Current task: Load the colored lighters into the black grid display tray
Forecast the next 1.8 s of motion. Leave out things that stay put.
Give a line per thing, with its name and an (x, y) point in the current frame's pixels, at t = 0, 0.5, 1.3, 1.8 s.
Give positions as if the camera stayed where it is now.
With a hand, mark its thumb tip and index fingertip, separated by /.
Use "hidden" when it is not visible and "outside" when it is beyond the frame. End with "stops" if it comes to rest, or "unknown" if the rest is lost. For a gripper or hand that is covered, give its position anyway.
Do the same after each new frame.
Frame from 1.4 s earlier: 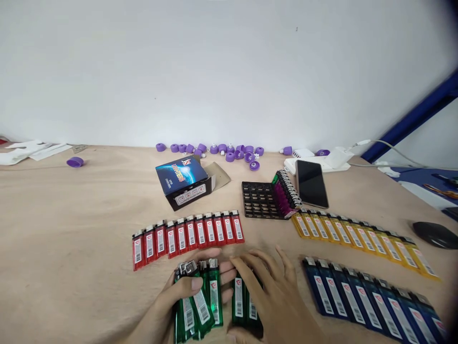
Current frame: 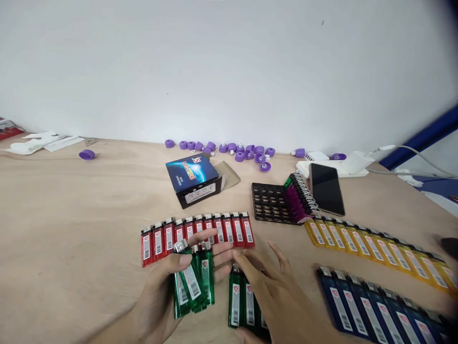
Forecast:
bunch of green lighters: (190, 281) (202, 316) (174, 263) (183, 292)
green lighter: (207, 275) (227, 314) (224, 294) (221, 298)
left hand: (191, 253)/(212, 225) (201, 302)/(233, 246) (173, 232)/(189, 215) (181, 257)/(210, 231)
right hand: (250, 311)/(232, 253) (250, 295)/(232, 264) (244, 313)/(223, 254) (239, 303)/(236, 259)

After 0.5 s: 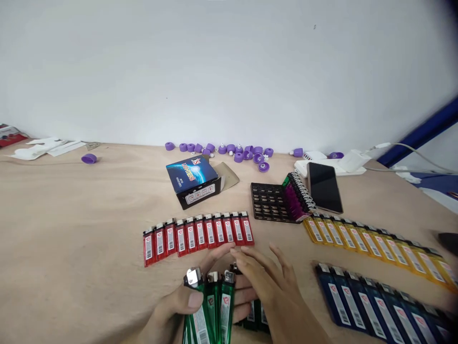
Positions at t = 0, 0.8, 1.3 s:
bunch of green lighters: (203, 311) (175, 262) (184, 288)
green lighter: (226, 308) (224, 290) (221, 294)
left hand: (201, 297)/(232, 244) (174, 232)/(189, 215) (182, 255)/(210, 230)
right hand: (249, 292)/(231, 261) (244, 309)/(222, 252) (239, 299)/(236, 256)

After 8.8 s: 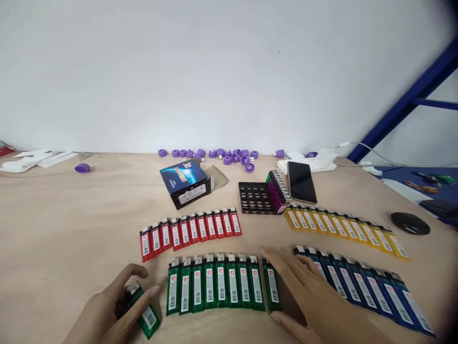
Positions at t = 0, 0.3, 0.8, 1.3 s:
bunch of green lighters: (143, 311) (159, 301) (160, 291) (162, 286)
left hand: (160, 285)/(149, 285) (169, 275)/(155, 271) (168, 272)/(154, 276) (169, 276)/(162, 265)
right hand: (284, 301)/(259, 255) (280, 301)/(259, 257) (263, 305)/(248, 255) (258, 306)/(245, 256)

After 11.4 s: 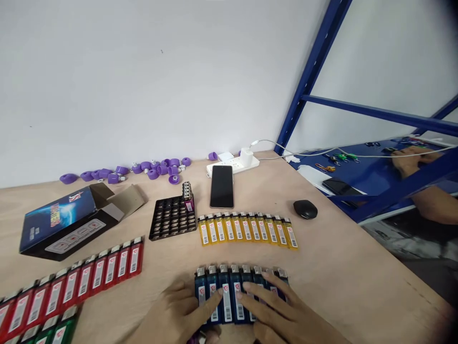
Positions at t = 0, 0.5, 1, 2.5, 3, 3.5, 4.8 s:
row of blue lighters: (242, 294) (247, 284) (247, 273) (250, 267) stops
pair of purple lighters: (196, 338) (205, 320) (212, 305) hidden outside hidden (221, 328)
bunch of purple lighters: hidden hidden (254, 308) hidden hidden outside (259, 343)
right hand: (262, 335)/(250, 333) (248, 306)/(248, 309) (249, 295)/(249, 295) unknown

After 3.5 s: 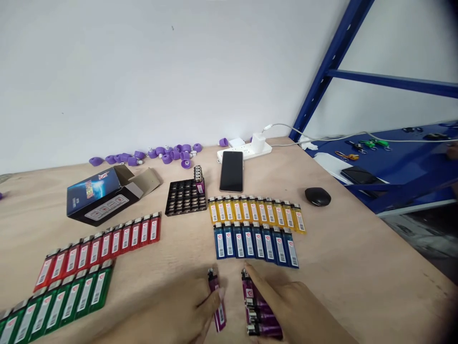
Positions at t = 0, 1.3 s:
bunch of purple lighters: (260, 313) (260, 304)

